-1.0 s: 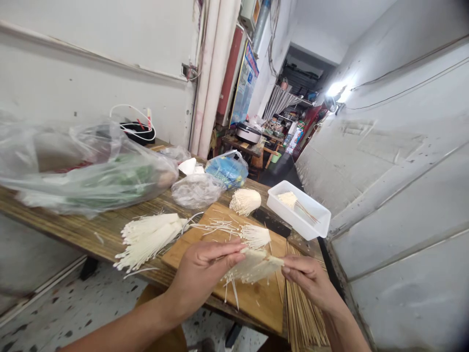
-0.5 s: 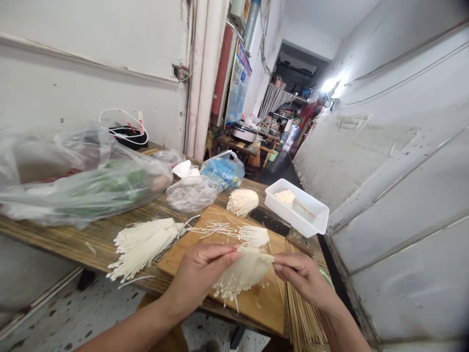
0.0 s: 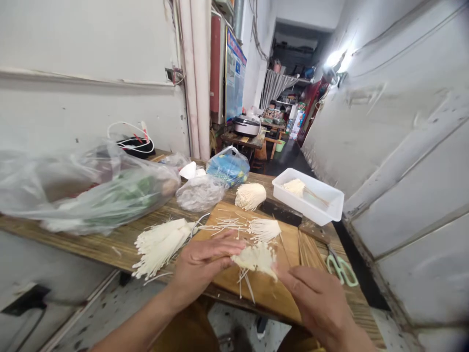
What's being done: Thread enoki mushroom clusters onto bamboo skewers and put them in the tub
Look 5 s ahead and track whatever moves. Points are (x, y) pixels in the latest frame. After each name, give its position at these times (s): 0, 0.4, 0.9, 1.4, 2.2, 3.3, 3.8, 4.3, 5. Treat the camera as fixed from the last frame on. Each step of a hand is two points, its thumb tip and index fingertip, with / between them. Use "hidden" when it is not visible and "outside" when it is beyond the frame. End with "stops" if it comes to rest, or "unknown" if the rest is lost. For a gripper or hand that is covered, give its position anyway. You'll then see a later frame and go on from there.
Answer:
bamboo skewer with enoki mushrooms: (255, 259) (253, 276) (254, 273) (258, 276) (255, 265) (305, 180) (294, 186) stops
left hand: (237, 259)/(243, 253) (227, 286)/(238, 279) (234, 277)/(247, 275) (241, 271)/(252, 265) (265, 248)/(266, 249) unknown
right hand: (292, 282)/(272, 266) (296, 311)/(275, 288) (298, 309)/(278, 286) (289, 281)/(280, 273) (279, 255)/(274, 264) (320, 180)/(320, 179) (304, 184)/(306, 184) (318, 222)/(320, 221) (313, 269)/(314, 276)

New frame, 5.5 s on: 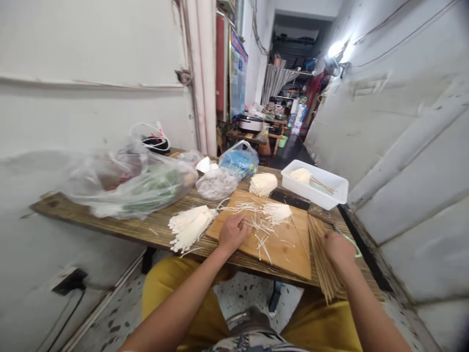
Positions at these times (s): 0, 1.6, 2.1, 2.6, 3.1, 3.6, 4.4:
enoki mushroom cluster: hidden (199, 222) (196, 223) (245, 204) (269, 218) stops
left hand: (243, 222)/(247, 215) (200, 226)/(194, 220) (203, 227)/(193, 219) (248, 202)/(241, 194) (272, 209)/(271, 207) (272, 209)/(272, 209) (276, 208)/(274, 208)

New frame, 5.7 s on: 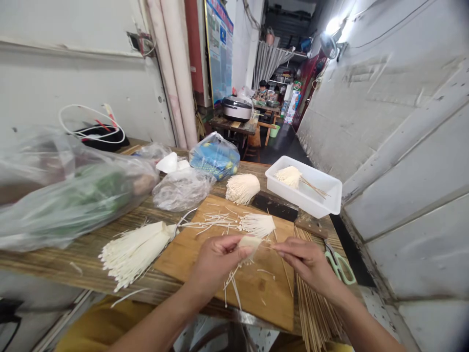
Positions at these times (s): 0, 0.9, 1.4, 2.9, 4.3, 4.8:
enoki mushroom cluster: (249, 246) (257, 269) (252, 270) (263, 260) stops
enoki mushroom cluster: hidden hidden hidden (138, 230) (225, 247) (225, 250)
bamboo skewer: (270, 245) (274, 265) (273, 263) (285, 262) (280, 250) (281, 251)
left hand: (254, 249)/(256, 240) (252, 274)/(255, 265) (234, 261)/(236, 239) (148, 231)/(149, 226) (227, 234)/(233, 233) (232, 238)/(236, 238)
right hand: (282, 253)/(269, 249) (275, 272)/(267, 272) (270, 273)/(268, 277) (279, 271)/(278, 267) (285, 257)/(276, 258) (286, 258)/(276, 259)

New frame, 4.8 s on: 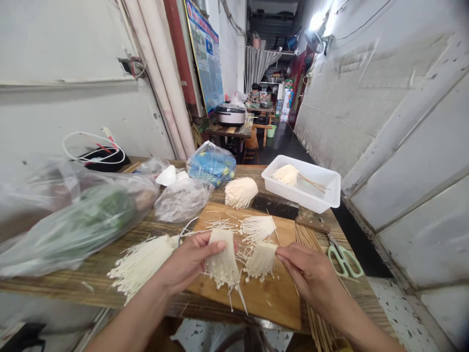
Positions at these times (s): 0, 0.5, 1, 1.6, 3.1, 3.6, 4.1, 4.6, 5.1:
enoki mushroom cluster: (261, 260) (263, 262) (261, 269) (265, 273) (270, 280) (270, 285) (261, 285) (251, 237) (256, 225)
enoki mushroom cluster: (222, 255) (223, 255) (228, 258) (233, 262) (235, 287) (234, 300) (237, 295) (228, 241) (229, 225)
bamboo skewer: (277, 250) (278, 251) (279, 252) (282, 255) (289, 264) (288, 268) (285, 268) (267, 225) (269, 230)
left hand: (228, 243)/(234, 242) (229, 244)/(234, 244) (235, 252)/(242, 248) (238, 259)/(246, 252) (241, 273)/(252, 262) (243, 283)/(254, 276) (240, 280)/(246, 291) (243, 238)/(244, 240) (232, 234)/(226, 204)
right hand: (283, 257)/(273, 258) (284, 259)/(275, 260) (282, 259)/(276, 270) (286, 261)/(281, 276) (287, 271)/(283, 282) (282, 277)/(284, 291) (284, 277)/(276, 285) (267, 236)/(264, 238) (269, 233)/(267, 239)

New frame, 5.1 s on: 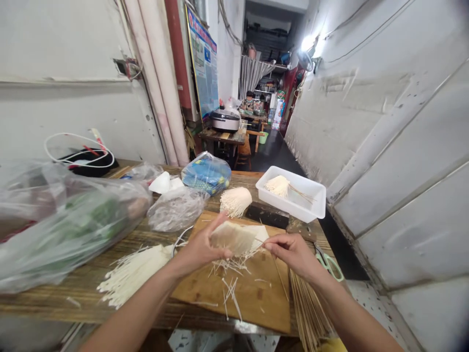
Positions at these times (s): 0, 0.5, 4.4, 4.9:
enoki mushroom cluster: (253, 238) (216, 256) hidden hidden
enoki mushroom cluster: (229, 238) (205, 251) hidden hidden
bamboo skewer: (265, 242) (227, 273) hidden hidden
left hand: (232, 247)/(225, 217) (180, 274)/(175, 253) (156, 272)/(152, 256) (157, 272)/(154, 266)
right hand: (265, 245)/(262, 251) (230, 285)/(222, 289) unknown

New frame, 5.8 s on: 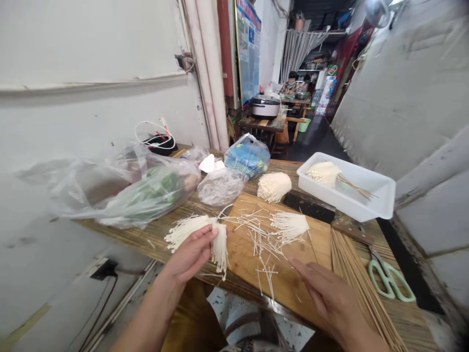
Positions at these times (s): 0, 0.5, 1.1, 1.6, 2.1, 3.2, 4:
enoki mushroom cluster: (219, 246) (242, 248) (237, 247) (236, 252) (239, 252) (241, 255) (250, 253)
bamboo skewer: (291, 261) (309, 268) (312, 267) (302, 266) (287, 269) (287, 269) hidden
bamboo skewer with a small enoki fan: (291, 226) (291, 226) (291, 226) (291, 226) (291, 226) (300, 205) (288, 269)
left hand: (220, 230)/(223, 228) (246, 236)/(248, 233) (241, 236)/(241, 232) (238, 242)/(240, 233) (238, 233)/(246, 230) (243, 240)/(246, 234) (256, 240)/(258, 234)
right hand: (310, 278)/(289, 261) (322, 279)/(303, 267) (324, 281)/(304, 267) (307, 280)/(291, 267) (311, 251)/(309, 256) (329, 227)/(321, 222) (338, 281)/(318, 274)

